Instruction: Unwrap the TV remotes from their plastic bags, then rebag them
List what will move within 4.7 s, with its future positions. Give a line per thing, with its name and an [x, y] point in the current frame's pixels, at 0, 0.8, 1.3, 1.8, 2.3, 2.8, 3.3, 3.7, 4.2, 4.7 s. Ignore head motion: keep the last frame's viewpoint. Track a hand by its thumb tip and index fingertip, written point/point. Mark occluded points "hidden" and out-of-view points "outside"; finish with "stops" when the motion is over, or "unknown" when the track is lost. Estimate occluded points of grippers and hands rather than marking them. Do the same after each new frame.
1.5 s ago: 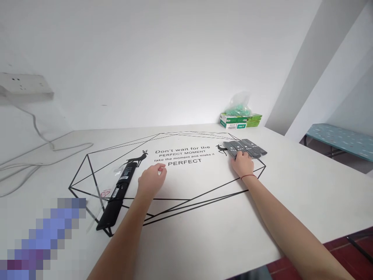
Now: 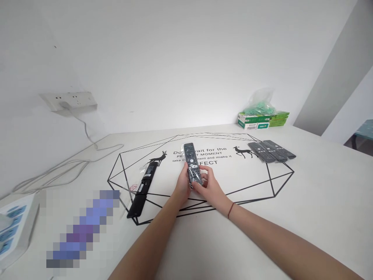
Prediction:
black TV remote: [192, 164] [187, 162] [191, 173] [185, 187] [189, 183] [190, 184] [190, 183] [190, 183] [196, 174] [192, 174]
clear plastic bag: [192, 164] [184, 160] [182, 153] [139, 163] [128, 180] [129, 185] [133, 185] stops
left hand: [187, 161]/[199, 166] [179, 158]/[194, 160] [181, 156]/[191, 154] [124, 148]/[128, 142] [126, 171]/[126, 170] [128, 178]/[127, 171] [140, 176]/[131, 176] [142, 171]/[129, 171] [190, 162]/[195, 171] [191, 162]/[196, 167]
right hand: [194, 183]/[198, 169] [191, 187]/[193, 189] [191, 190]/[191, 188] [186, 202]/[192, 203] [191, 189]/[194, 197] [192, 189]/[194, 198] [192, 189]/[195, 197] [193, 185]/[192, 194] [202, 173]/[192, 186] [195, 179]/[190, 192]

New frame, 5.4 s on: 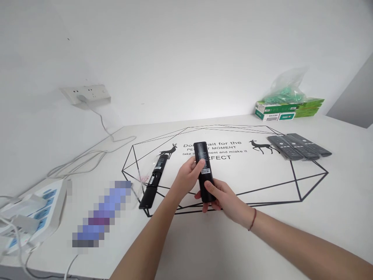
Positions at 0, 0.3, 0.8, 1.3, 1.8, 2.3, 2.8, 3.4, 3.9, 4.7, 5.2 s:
black TV remote: [205, 170] [204, 168] [204, 170] [180, 165] [181, 169] [174, 165] [171, 163] [166, 173] stops
black TV remote: [285, 148] [285, 148] [285, 148] [285, 148] [285, 148] [285, 148] [285, 148] [285, 148] [285, 148] [284, 144] [258, 152]
clear plastic bag: [285, 148] [285, 148] [285, 148] [285, 148] [285, 148] [285, 148] [285, 148] [285, 148] [285, 148] [284, 144] [258, 152]
black battery cover: [207, 189] [208, 188] [208, 190] [199, 186] [198, 187] [197, 197] [199, 204] [168, 206] [162, 204] [160, 199] [160, 199]
left hand: [205, 160]/[202, 169] [205, 159]/[203, 167] [203, 158]/[203, 166] [178, 153]/[181, 154] [183, 170]/[180, 167] [177, 168]/[177, 163] [174, 167]/[174, 164] [170, 167]/[168, 163] [174, 167]/[173, 161] [241, 171]/[245, 169] [242, 170]/[239, 163]
right hand: [204, 180]/[199, 187] [206, 175]/[202, 192] [204, 177]/[200, 188] [200, 185]/[197, 188] [200, 186]/[198, 189] [200, 200]/[193, 195] [199, 216]/[199, 203] [172, 226]/[166, 208] [161, 222]/[156, 203] [283, 153]/[292, 151] [262, 160]/[267, 158]

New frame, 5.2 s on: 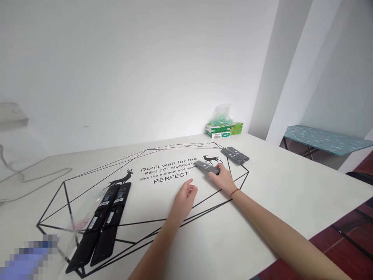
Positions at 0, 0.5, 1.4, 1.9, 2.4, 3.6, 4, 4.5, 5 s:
black TV remote: [207, 167] [161, 176] [169, 187] [165, 196] [162, 206] [165, 200] [174, 189] [166, 190] [170, 190]
clear plastic bag: [207, 167] [164, 181] [167, 180] [154, 174] [52, 204] [85, 213] [78, 230] stops
left hand: [195, 186]/[194, 180] [157, 174]/[165, 171] [157, 169]/[169, 165] [145, 168]/[150, 160] [50, 185]/[52, 184] [100, 196]/[108, 190] [167, 182]/[181, 185] [166, 183]/[171, 178] [172, 185]/[179, 190]
right hand: [211, 173]/[214, 170] [167, 198]/[170, 192] [171, 193]/[169, 204] [169, 199]/[166, 211] [165, 207]/[169, 221] [173, 193]/[166, 216] [179, 187]/[174, 202] [168, 195]/[170, 204] [171, 193]/[170, 202]

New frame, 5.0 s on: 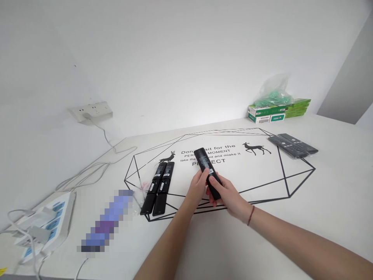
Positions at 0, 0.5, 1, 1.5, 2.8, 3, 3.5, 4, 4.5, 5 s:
black TV remote: [208, 173] [208, 173] [205, 172] [190, 170] [177, 173] [176, 179] [173, 180] [175, 178] [176, 166] [174, 178]
black TV remote: [288, 146] [288, 146] [288, 146] [288, 146] [288, 146] [288, 146] [288, 146] [288, 146] [283, 143] [280, 146]
clear plastic bag: [288, 146] [288, 146] [288, 146] [288, 146] [288, 146] [288, 146] [288, 146] [288, 146] [283, 143] [280, 146]
black battery cover: [214, 188] [214, 188] [212, 188] [209, 190] [210, 196] [207, 196] [170, 211] [172, 207] [171, 205] [171, 204]
left hand: [210, 168]/[215, 174] [209, 167]/[210, 169] [204, 166]/[204, 163] [188, 164]/[189, 160] [177, 171]/[175, 168] [170, 170]/[172, 169] [163, 166]/[167, 164] [174, 166]/[178, 165] [191, 166]/[194, 164] [203, 165]/[205, 165]
right hand: [209, 176]/[208, 184] [208, 176]/[206, 183] [206, 177]/[204, 184] [204, 184]/[208, 181] [223, 200]/[204, 194] [216, 204]/[204, 193] [180, 218]/[171, 210] [179, 216]/[172, 201] [279, 155]/[283, 149] [279, 151]/[287, 150]

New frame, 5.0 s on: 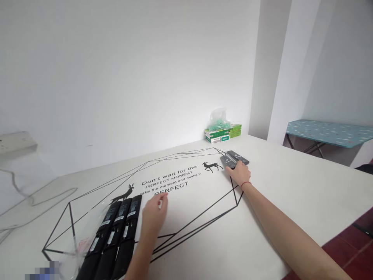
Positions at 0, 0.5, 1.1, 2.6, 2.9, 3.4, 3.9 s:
black TV remote: [229, 163] [178, 191] [168, 187] [169, 205] [166, 215] [166, 217] [165, 218]
clear plastic bag: [229, 163] [178, 192] [167, 192] [152, 185] [116, 194] [61, 262] [66, 270]
left hand: [165, 196]/[169, 195] [175, 188]/[169, 186] [163, 185]/[166, 179] [152, 186]/[156, 180] [114, 194]/[118, 186] [71, 228]/[72, 221] [91, 229]/[92, 230]
right hand: [228, 168]/[234, 165] [183, 206]/[186, 197] [166, 210]/[173, 206] [169, 222]/[171, 219] [169, 232]/[173, 228] stops

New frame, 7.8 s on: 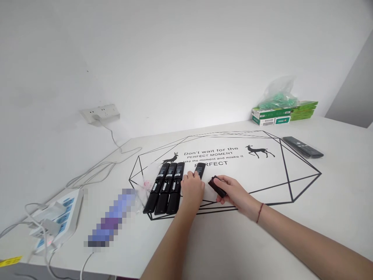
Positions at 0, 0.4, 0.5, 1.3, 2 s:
black TV remote: [198, 174] [189, 171] [188, 170] [188, 177] [187, 179]
black battery cover: [217, 187] [215, 191] [215, 191] [216, 193] [191, 206]
left hand: [199, 181]/[197, 175] [191, 177]/[191, 174] [191, 178]/[191, 174] [179, 172]/[179, 168] [180, 172]/[183, 169]
right hand: [213, 178]/[213, 183] [213, 186]/[206, 188] [212, 189]/[206, 190] [214, 189]/[210, 190] [199, 215]/[189, 208]

